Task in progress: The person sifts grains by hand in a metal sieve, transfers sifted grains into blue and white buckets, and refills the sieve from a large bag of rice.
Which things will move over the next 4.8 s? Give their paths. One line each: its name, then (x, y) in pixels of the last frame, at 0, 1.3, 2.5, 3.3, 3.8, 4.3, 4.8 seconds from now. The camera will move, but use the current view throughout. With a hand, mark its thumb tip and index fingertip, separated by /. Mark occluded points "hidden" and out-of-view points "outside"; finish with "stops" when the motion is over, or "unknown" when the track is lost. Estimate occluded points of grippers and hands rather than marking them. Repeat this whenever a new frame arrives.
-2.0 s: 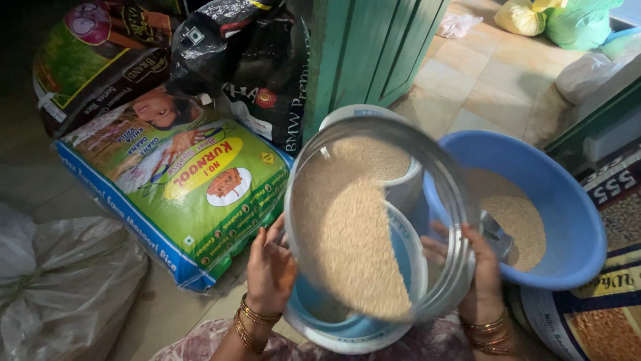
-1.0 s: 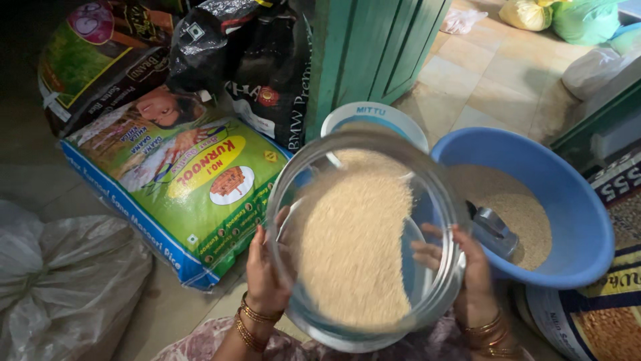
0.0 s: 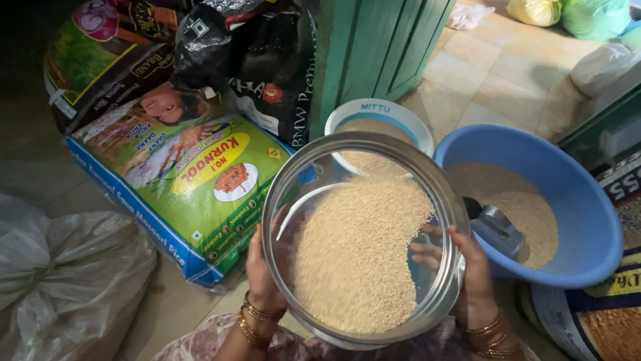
round metal sieve: (365, 238) (371, 233) (369, 234) (375, 223) (370, 214) (360, 215) (354, 210)
left hand: (259, 225)/(293, 206) (263, 228)/(292, 212) (269, 229)/(294, 216) (264, 238)/(285, 209) (267, 241)/(278, 205) (262, 228)/(281, 217) (259, 229)/(281, 220)
right hand: (456, 231)/(438, 220) (454, 228)/(440, 215) (456, 227)/(436, 220) (459, 233)/(438, 221) (451, 231)/(430, 219) (454, 234)/(444, 204) (445, 246)/(453, 203)

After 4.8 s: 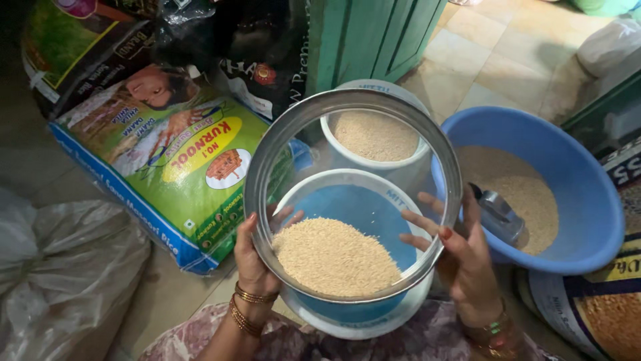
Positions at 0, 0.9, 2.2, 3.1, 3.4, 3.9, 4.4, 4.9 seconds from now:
round metal sieve: (353, 196) (345, 194) (399, 80) (386, 94) (377, 118) (367, 130) (357, 119) (351, 117)
left hand: (253, 215)/(276, 205) (243, 206)/(261, 195) (267, 204)/(273, 194) (271, 209)/(277, 199) (273, 208)/(279, 199) (273, 208)/(279, 201) (273, 208)/(279, 199) (245, 199)/(260, 183)
right hand: (446, 234)/(456, 189) (422, 243)/(405, 210) (406, 157)/(438, 117) (417, 168)/(436, 126) (416, 167)/(393, 145) (405, 168)/(382, 148) (400, 176)/(393, 142) (436, 169)/(428, 135)

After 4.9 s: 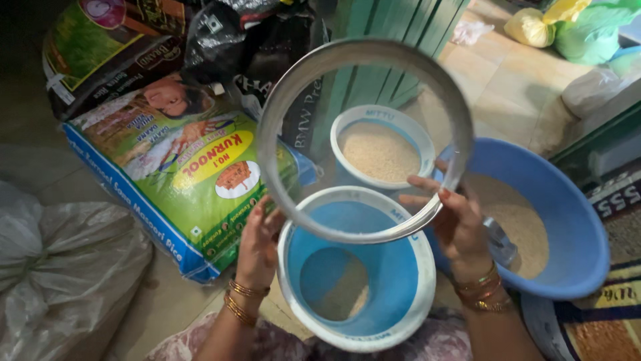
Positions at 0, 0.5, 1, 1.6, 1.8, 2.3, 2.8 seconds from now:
round metal sieve: (365, 141) (330, 192) (315, 190) (215, 165) (234, 174) (310, 237) (335, 242)
blue bucket with white rim: (356, 269) (356, 269) (349, 268) (384, 277) (440, 260) (445, 190) (435, 178)
left hand: (258, 214)/(272, 199) (254, 232)/(258, 220) (241, 229)/(255, 223) (180, 219)/(181, 218) (189, 213)/(190, 214) (239, 222)/(245, 219) (260, 227)/(265, 225)
right hand: (444, 194)/(436, 162) (414, 223)/(408, 214) (405, 237)/(410, 222) (426, 247)/(422, 225) (516, 244)/(515, 209) (546, 250)/(565, 230) (521, 242)/(532, 241)

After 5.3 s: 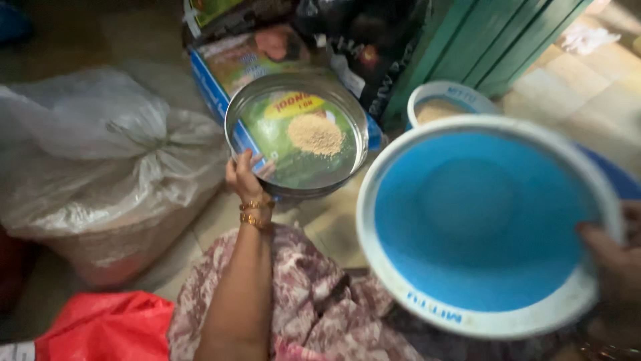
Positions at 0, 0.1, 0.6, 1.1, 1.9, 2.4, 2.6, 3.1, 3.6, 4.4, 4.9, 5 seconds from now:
round metal sieve: (296, 135) (293, 138) (284, 121) (370, 157) (429, 218) (439, 226) (428, 238) (446, 247) (464, 229) (451, 238) (483, 232) (461, 245)
blue bucket with white rim: (489, 225) (463, 237) (401, 215) (405, 210) stops
left hand: (245, 152)/(245, 150) (243, 156)/(243, 155) (232, 153)/(233, 152) (290, 163)/(298, 162) (349, 203)/(355, 188) (329, 183)/(330, 172) (346, 191)/(350, 176) (351, 190)/(362, 179) (348, 189)/(359, 181) (343, 191)/(355, 184) (336, 190)/(351, 185) (335, 190)/(351, 186)
right hand: (587, 248)/(603, 230) (547, 233)/(556, 217) (456, 223)/(454, 212) (476, 200)/(476, 193) (513, 210)/(519, 190) (526, 232)/(514, 212) (521, 242)/(513, 217) (539, 269)/(539, 241) (545, 266)/(543, 241) (545, 273)/(534, 252) (566, 281)/(544, 267) (560, 282)/(540, 270)

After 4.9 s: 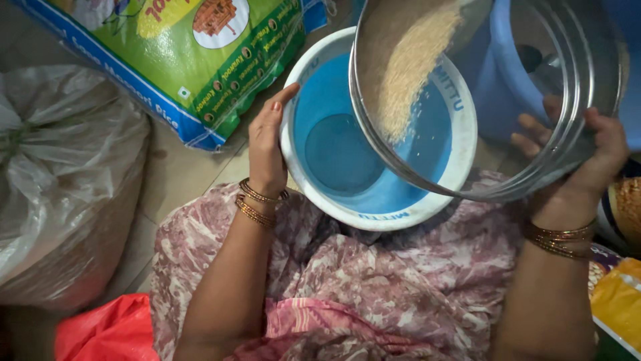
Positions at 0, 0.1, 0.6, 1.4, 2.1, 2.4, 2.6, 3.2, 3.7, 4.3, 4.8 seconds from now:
round metal sieve: (484, 85) (457, 112) (462, 89) (451, 91) (448, 88) (447, 100) (416, 129) (461, 80) (419, 126) (456, 87) (419, 127)
right hand: (596, 119)/(566, 107) (589, 123)/(561, 113) (580, 116)/(562, 95) (564, 108)/(545, 84) (566, 108)/(556, 76) (571, 110)/(558, 79) (547, 115)/(531, 86) (572, 113)/(562, 83) (544, 115)/(534, 81) (569, 111)/(555, 86) (545, 115)/(533, 85)

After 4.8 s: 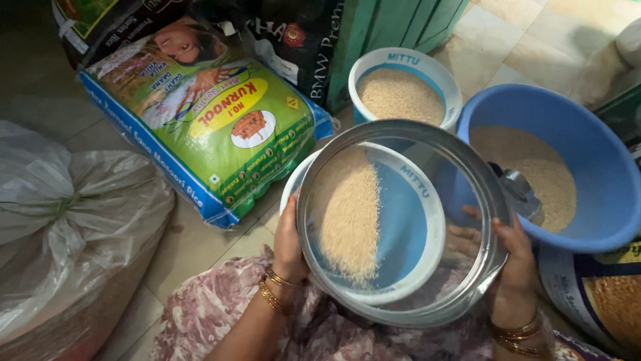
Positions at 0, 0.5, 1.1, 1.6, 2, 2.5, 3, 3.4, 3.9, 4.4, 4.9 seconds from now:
round metal sieve: (403, 223) (428, 200) (405, 219) (419, 206) (424, 204) (428, 195) (403, 223) (407, 218) (430, 196) (413, 205) (405, 216)
right hand: (500, 221)/(489, 197) (518, 219)/(502, 200) (502, 220)/(489, 200) (514, 219)/(497, 200) (515, 220)/(496, 202) (516, 222)/(499, 202) (501, 220)/(482, 203) (506, 221)/(485, 206) (518, 222)/(501, 204) (507, 221)/(488, 205) (504, 218)/(487, 200)

